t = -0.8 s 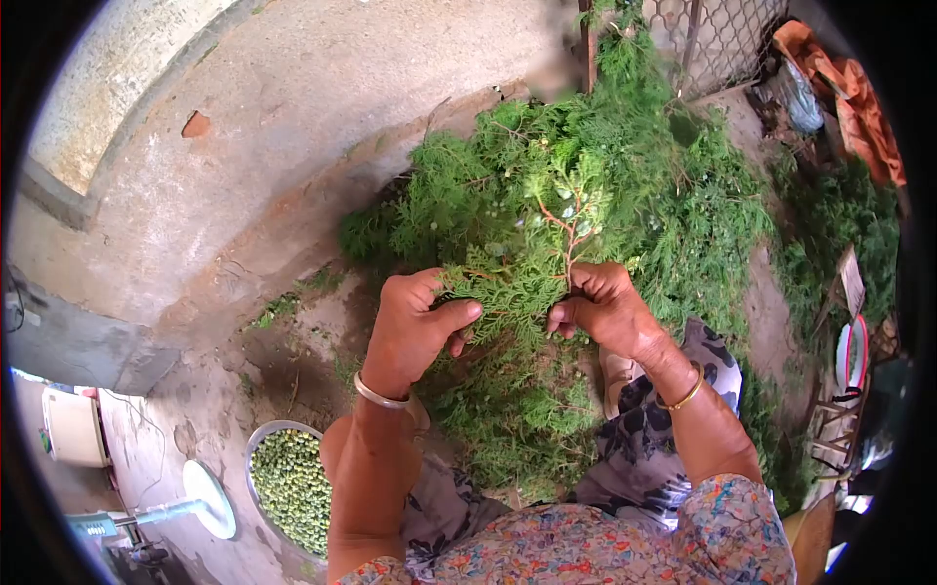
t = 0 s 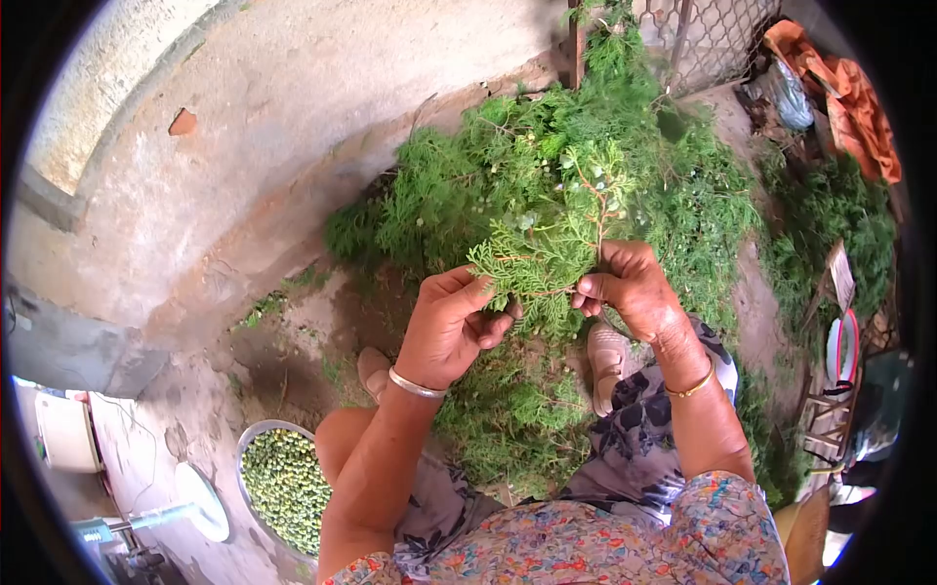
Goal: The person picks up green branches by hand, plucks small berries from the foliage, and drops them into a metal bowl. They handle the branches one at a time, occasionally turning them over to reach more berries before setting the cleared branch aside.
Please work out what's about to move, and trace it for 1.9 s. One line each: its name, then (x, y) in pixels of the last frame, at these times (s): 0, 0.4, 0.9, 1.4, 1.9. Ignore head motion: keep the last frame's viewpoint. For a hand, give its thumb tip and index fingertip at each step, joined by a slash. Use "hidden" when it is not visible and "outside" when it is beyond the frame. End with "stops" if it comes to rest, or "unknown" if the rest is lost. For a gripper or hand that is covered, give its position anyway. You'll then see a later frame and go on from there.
green cypress sprig with berries: (568, 234) (582, 214) (560, 231) (557, 229) (592, 219)
left hand: (487, 280)/(502, 276) (443, 248)/(447, 257) (480, 254)/(495, 258) (472, 256)/(469, 255) (496, 263)/(513, 254)
right hand: (579, 280)/(578, 281) (595, 252)/(597, 252) (572, 272)/(574, 276) (565, 277)/(564, 281) (561, 267)/(570, 241)

